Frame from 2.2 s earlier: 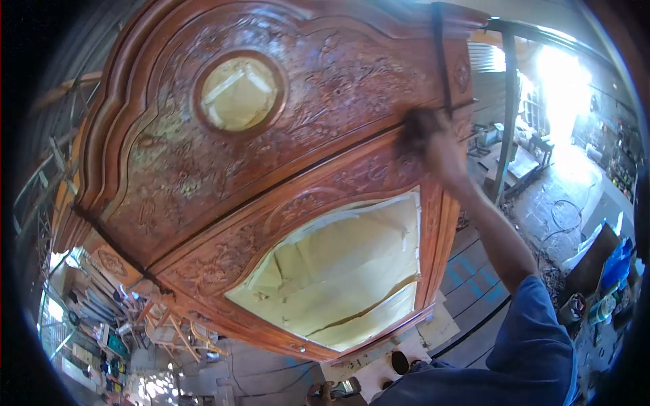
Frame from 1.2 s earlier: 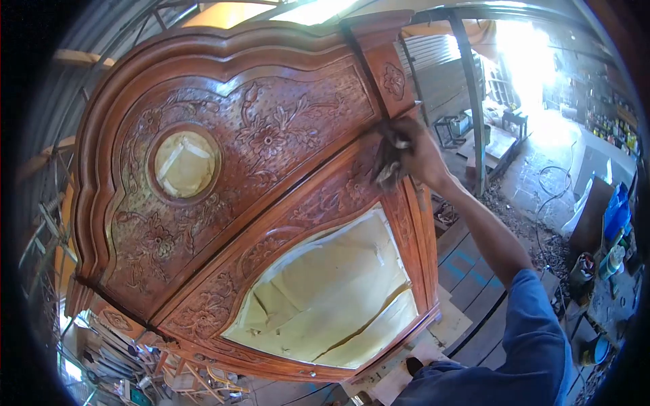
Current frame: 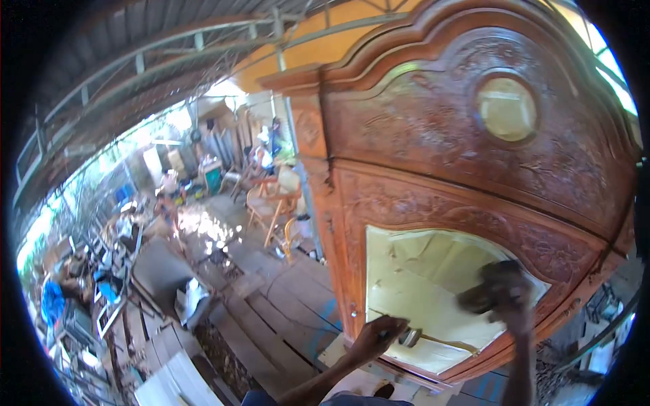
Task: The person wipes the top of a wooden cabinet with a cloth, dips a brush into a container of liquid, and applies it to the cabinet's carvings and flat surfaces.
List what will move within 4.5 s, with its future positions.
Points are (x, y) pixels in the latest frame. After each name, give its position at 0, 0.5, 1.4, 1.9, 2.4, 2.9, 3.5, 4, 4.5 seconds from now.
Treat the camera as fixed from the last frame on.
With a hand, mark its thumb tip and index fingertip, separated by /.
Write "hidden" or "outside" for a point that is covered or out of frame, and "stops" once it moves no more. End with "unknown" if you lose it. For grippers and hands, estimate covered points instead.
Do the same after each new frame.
dark stained cloth: (490, 288) (352, 301) (310, 125) (292, 108) (321, 114) (292, 129) (314, 153) (312, 117) (307, 142)
paintbrush with dark green handle: (403, 335) (332, 302) (320, 374) (319, 371) (316, 370) (314, 366) stops
left hand: (403, 329)/(405, 322) (343, 299)/(347, 296) (311, 362)/(314, 363) (311, 358)/(313, 361) (307, 358)/(310, 359) (306, 354)/(310, 353) (303, 357)/(306, 359) stops
right hand: (506, 285)/(505, 275) (356, 291)/(350, 274) (331, 131)/(307, 126) (307, 110)/(293, 107) (321, 107)/(305, 99) (309, 134)/(292, 134) (318, 153)/(307, 151) (315, 118)/(304, 112) (313, 134)/(299, 132)

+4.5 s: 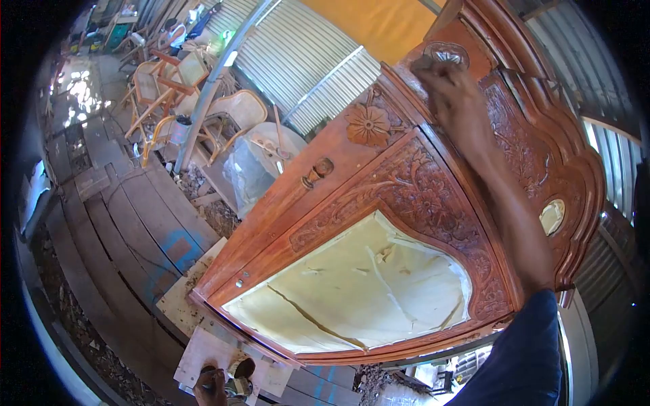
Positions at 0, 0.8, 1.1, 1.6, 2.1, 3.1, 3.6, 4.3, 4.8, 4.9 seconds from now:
dark stained cloth: (427, 71) (400, 58) (430, 94) (456, 53) (486, 96) (472, 32) (477, 27) (505, 84) (500, 53) (481, 21)
left hand: (217, 372)/(217, 369) (228, 374)/(228, 374) (222, 377)/(221, 374) (223, 377)/(221, 374) (227, 374)/(229, 374) (222, 372)/(223, 371) (225, 370)/(224, 369) (226, 369)/(224, 367) (230, 374)/(225, 370) (232, 375)/(227, 369)
right hand: (448, 76)/(439, 56) (413, 75)/(395, 58) (424, 94)/(414, 74) (461, 60)/(457, 42) (495, 84)/(498, 68) (482, 53)/(474, 31) (485, 45)/(473, 19) (518, 103)/(513, 72) (504, 57)/(501, 40) (485, 30)/(481, 13)

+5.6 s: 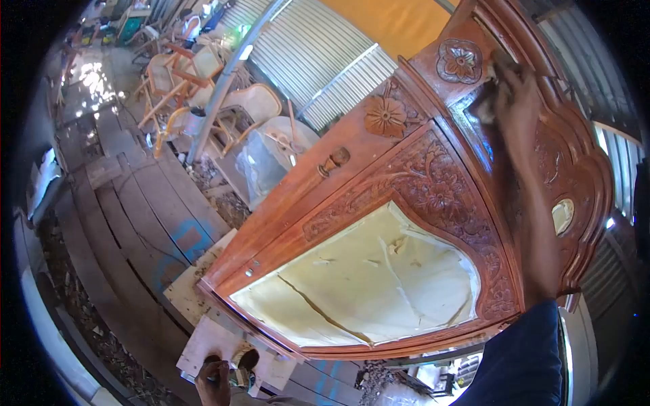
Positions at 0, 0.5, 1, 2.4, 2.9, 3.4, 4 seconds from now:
dark stained cloth: (491, 93) (454, 120) (466, 104) (344, 394) (346, 399) (348, 402) (349, 396)
paintbrush with dark green handle: (236, 377) (239, 377) (239, 380) (584, 218) (566, 190) (569, 167) (587, 269)
left hand: (225, 367)/(224, 367) (229, 369)/(228, 369) (229, 368)/(227, 368) (573, 225)/(581, 216) (560, 199)/(564, 193) (567, 177)/(567, 167) (584, 274)/(587, 272)
right hand: (505, 79)/(499, 57) (470, 124)/(454, 102) (480, 87)/(469, 67) (350, 389)/(347, 389) (352, 402)/(350, 405) (352, 394)/(350, 397) (354, 390)/(352, 389)

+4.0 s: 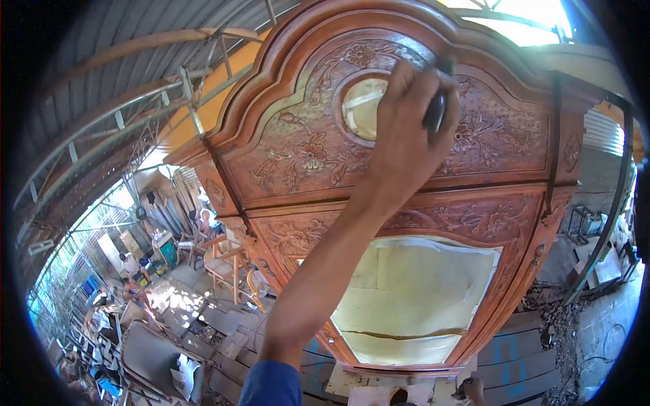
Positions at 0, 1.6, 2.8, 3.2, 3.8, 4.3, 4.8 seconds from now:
dark stained cloth: (463, 391) hidden outside outside (421, 388) (302, 333) (441, 389)
paintbrush with dark green handle: (440, 91) (220, 183) (213, 162) (228, 187) (221, 210) (196, 204) (246, 211)
left hand: (450, 100)/(448, 91) (223, 210)/(221, 202) (226, 197)/(234, 181) (232, 192)/(225, 187) (219, 212)/(214, 209) (200, 221)/(195, 217) (236, 214)/(237, 207)
right hand: (465, 383)/(465, 382) (472, 403)/(470, 405) (448, 405)/outside (446, 402)/(445, 405) (419, 374)/(419, 381) (294, 321)/(292, 321) (442, 381)/(441, 380)

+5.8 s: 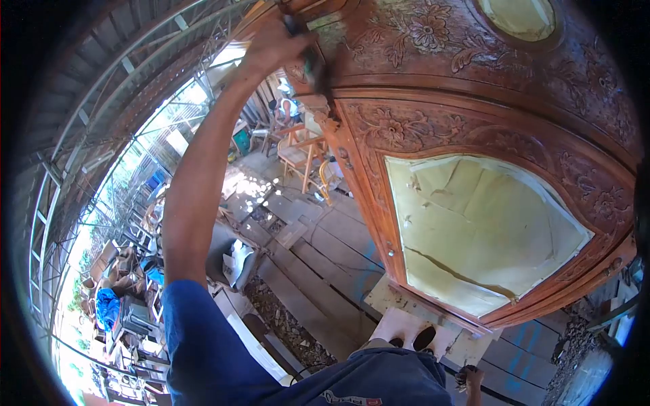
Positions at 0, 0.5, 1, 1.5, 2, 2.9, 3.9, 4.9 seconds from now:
dark stained cloth: (462, 379) (465, 380) (467, 374) (472, 381) (482, 371) (457, 392) (449, 390) (466, 388)
paintbrush with dark green handle: (311, 61) (348, 66) hidden hidden hidden hidden hidden hidden
left hand: (317, 37)/(304, 43) (342, 82)/(352, 70) unknown
right hand: (465, 369)/(465, 368) (468, 372)/(468, 371) (471, 366)/(474, 367) (476, 376)/(477, 377) (484, 368)/(488, 368) (463, 390)/(463, 391) (454, 385)/(456, 386) (470, 382)/(471, 383)

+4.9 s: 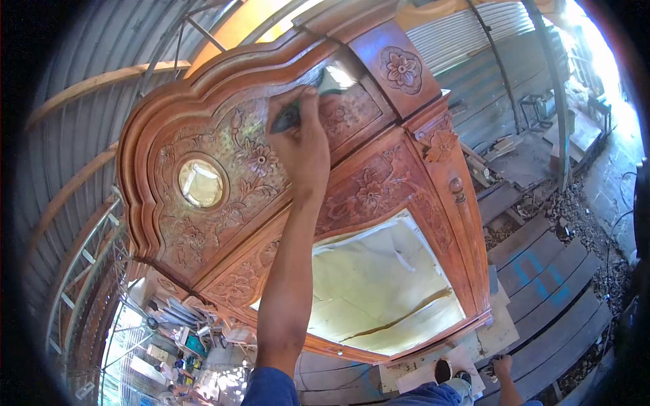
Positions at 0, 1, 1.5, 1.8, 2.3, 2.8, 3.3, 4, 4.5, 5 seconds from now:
dark stained cloth: (495, 367) (501, 364) (498, 347) hidden hidden hidden (496, 347) (492, 360) (497, 352) (516, 357)
paintbrush with dark green handle: (317, 89) (183, 158) (201, 145) (127, 220) (142, 241) (142, 276) (197, 249) (191, 255) (169, 292) (180, 303)
left hand: (311, 92)/(309, 93) (182, 162)/(181, 165) (200, 148)/(200, 151) (123, 225)/(124, 227) (145, 233)/(144, 235) (150, 275)/(147, 275) (204, 253)/(199, 255) (199, 258)/(195, 259) (177, 294)/(176, 293) (189, 302)/(184, 301)
right hand: (491, 362)/(495, 360) (498, 355)/(495, 359) (495, 339)/(493, 343) (500, 352)/(497, 355) (498, 342)/(497, 344) (498, 342)/(497, 347) (490, 344)/(492, 341) (487, 354)/(489, 350) (490, 345)/(493, 345) (507, 351)/(511, 342)

